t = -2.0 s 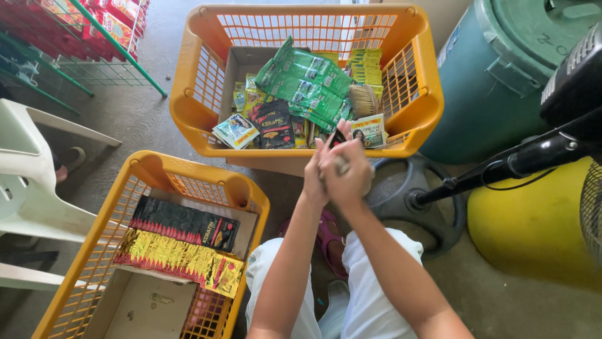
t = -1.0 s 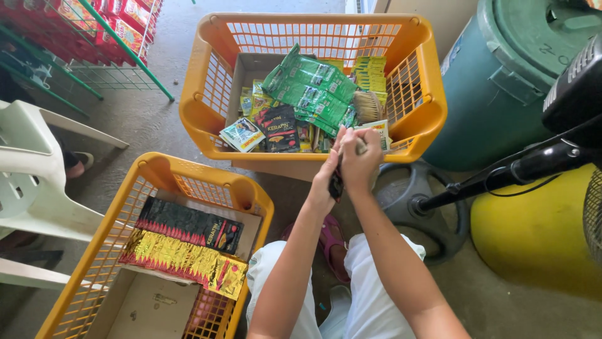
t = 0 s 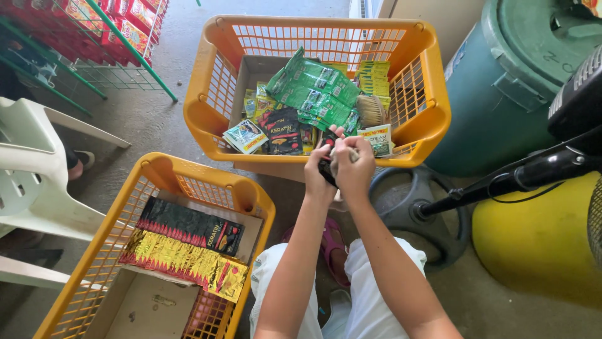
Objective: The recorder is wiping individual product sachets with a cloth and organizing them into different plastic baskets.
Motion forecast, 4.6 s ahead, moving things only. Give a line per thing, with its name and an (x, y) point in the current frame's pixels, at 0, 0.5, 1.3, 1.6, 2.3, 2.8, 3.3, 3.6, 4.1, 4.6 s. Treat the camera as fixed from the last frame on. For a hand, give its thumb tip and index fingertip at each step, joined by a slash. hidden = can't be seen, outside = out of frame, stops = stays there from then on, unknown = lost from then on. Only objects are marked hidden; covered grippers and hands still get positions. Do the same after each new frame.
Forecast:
black Keratin sachet: (327, 160) (331, 160) (332, 172) (328, 178) (335, 182) (342, 178) (332, 165) (328, 184) (334, 151) (334, 152)
beige striped cloth: (346, 158) (361, 181) (354, 157) (345, 164) (357, 153) (371, 141) (359, 187) (351, 168) (330, 176) (327, 180)
left hand: (327, 148)/(332, 126) (292, 135)/(329, 124) (329, 134)/(354, 132) (332, 143)/(348, 128) (325, 148)/(348, 135) (339, 174)/(349, 134) (304, 160)/(329, 128) (315, 149)/(337, 150) (301, 147)/(326, 145) (300, 145)/(326, 144)
right hand: (343, 139)/(344, 144) (349, 151)/(351, 137) (338, 142)/(346, 142) (330, 150)/(337, 152) (353, 135)/(352, 143) (361, 126)/(366, 134) (347, 148)/(346, 138) (332, 162)/(331, 155) (314, 169)/(323, 172) (311, 168)/(322, 178)

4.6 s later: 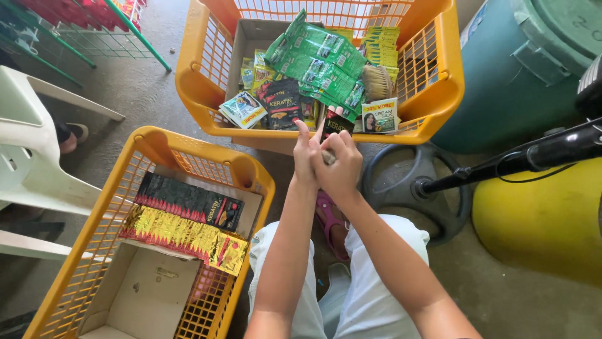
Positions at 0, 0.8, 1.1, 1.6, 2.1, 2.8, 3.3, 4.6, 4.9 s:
black Keratin sachet: (336, 126) (331, 166) (348, 152) (326, 139) (330, 150) (337, 129) (343, 130) (338, 121) (347, 142)
beige striped cloth: (328, 157) (346, 140) (373, 146) (366, 166) (358, 132) (331, 152) (342, 152) (333, 143) (364, 125)
left hand: (299, 120)/(327, 117) (320, 129)/(342, 125) (350, 144)/(353, 114) (321, 131)/(312, 97) (320, 127)/(339, 120) (321, 120)/(336, 100) (325, 125)/(342, 103) (324, 127)/(333, 100) (349, 151)/(354, 109)
right hand: (311, 144)/(323, 155) (333, 123)/(340, 134) (383, 104)/(381, 114) (349, 124)/(343, 113) (338, 116)/(346, 115) (346, 130)/(332, 146) (361, 132)/(353, 143) (342, 131)/(338, 141) (383, 100)/(369, 108)

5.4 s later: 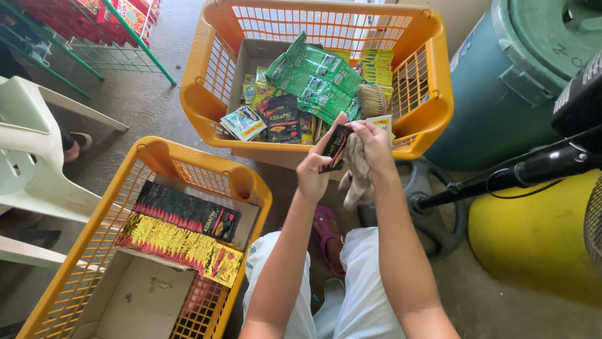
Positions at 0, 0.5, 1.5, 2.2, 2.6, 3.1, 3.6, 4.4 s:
black Keratin sachet: (336, 148) (356, 164) (332, 158) (345, 166) (332, 160) (347, 143) (355, 145) (317, 143)
beige striped cloth: (357, 169) (370, 144) (345, 151) (371, 140) (352, 156) (343, 171) (346, 174) (334, 159)
left hand: (328, 163)/(340, 117) (352, 151)/(367, 128) (321, 141)/(341, 131) (342, 147)/(360, 137) (337, 138)/(351, 119) (340, 141)/(354, 122) (346, 154)/(359, 140) (313, 149)/(328, 107)
right hand: (354, 123)/(349, 123) (390, 115)/(384, 124) (351, 124)/(347, 141) (371, 121)/(368, 137) (359, 130)/(357, 145) (333, 151)/(340, 166) (338, 154)/(341, 169) (329, 138)/(336, 152)

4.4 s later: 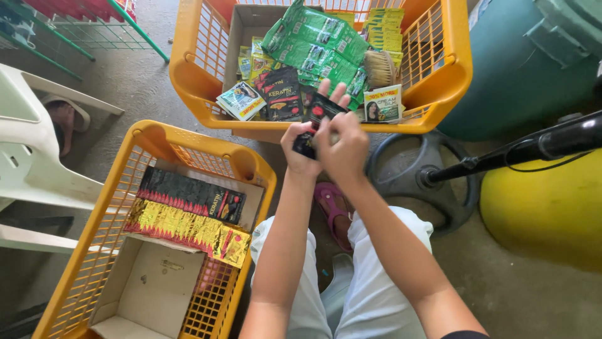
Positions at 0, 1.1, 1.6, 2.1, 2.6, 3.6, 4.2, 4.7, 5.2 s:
black Keratin sachet: (315, 122) (312, 125) (321, 126) (335, 124) (298, 126) hidden (337, 114) (334, 124) (341, 148)
beige striped cloth: (334, 139) (332, 141) (333, 158) (329, 159) (376, 151) (342, 149) (332, 143) (352, 135) (371, 125)
left hand: (310, 129)/(326, 81) (288, 120)/(306, 82) (299, 113)/(318, 81) (324, 112)/(340, 89) (269, 124)/(276, 87) (339, 117)/(333, 84) (321, 122)/(333, 107) (301, 121)/(338, 106) (317, 120)/(353, 104)
right hand: (328, 116)/(336, 131) (337, 116)/(337, 133) (333, 125)/(338, 139) (329, 133)/(334, 150) (322, 159)/(320, 129) (353, 117)/(349, 127) (341, 122)/(341, 140) (347, 115)/(347, 133) (370, 103)/(365, 118)

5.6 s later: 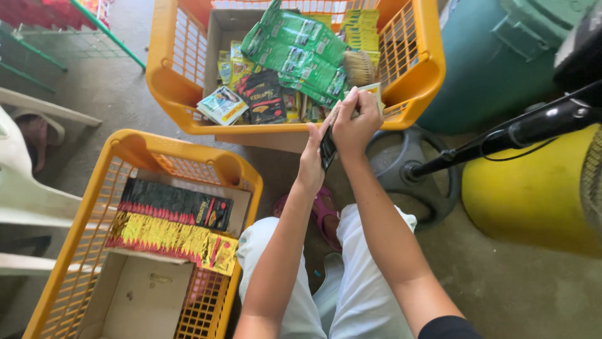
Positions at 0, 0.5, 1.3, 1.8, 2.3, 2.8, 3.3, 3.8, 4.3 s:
black Keratin sachet: (328, 145) (324, 136) (323, 130) (319, 124) (324, 135) (316, 130) (307, 116) (332, 128) (333, 133)
beige striped cloth: (357, 113) (347, 114) (344, 132) (339, 133) (355, 109) (355, 109) (334, 127) (357, 112) (359, 113)
left hand: (309, 121)/(336, 107) (300, 121)/(326, 97) (300, 123)/(320, 100) (291, 119)/(321, 98) (292, 123)/(329, 101) (314, 135)/(310, 90) (267, 113)/(292, 97) (326, 127)/(340, 113) (329, 130)/(341, 113)
right hand: (354, 91)/(350, 110) (345, 92)/(341, 113) (338, 109)/(334, 128) (332, 111)/(330, 131) (352, 90)/(350, 108) (353, 89)/(352, 107) (343, 104)/(338, 125) (353, 92)/(355, 110) (356, 90)/(357, 111)

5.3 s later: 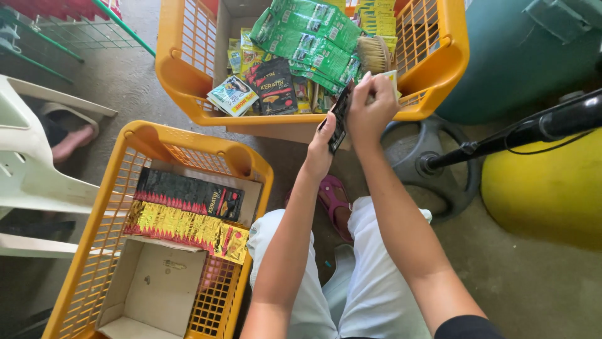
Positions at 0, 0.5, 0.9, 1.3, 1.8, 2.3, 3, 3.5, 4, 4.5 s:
black Keratin sachet: (340, 117) (319, 100) (333, 107) (294, 120) (297, 122) (289, 118) (334, 120) (336, 125) (331, 134) (316, 93)
beige striped cloth: (370, 99) (366, 115) (349, 117) (302, 91) (303, 91) (334, 88) (356, 94) (361, 91) (349, 90) (316, 120)
left hand: (331, 115)/(347, 101) (320, 104)/(315, 90) (368, 112)/(342, 75) (273, 88)/(284, 81) (277, 92)/(287, 82) (281, 100)/(288, 90) (330, 116)/(339, 76) (309, 114)/(342, 82) (326, 112)/(334, 89) (293, 111)/(313, 110)
right hand: (368, 76)/(367, 97) (401, 65)/(393, 71) (399, 74)/(366, 69) (307, 128)/(329, 75) (314, 132)/(325, 89) (392, 80)/(373, 57) (345, 75)/(353, 71) (350, 75)/(360, 75) (332, 76)/(343, 83) (301, 114)/(313, 113)

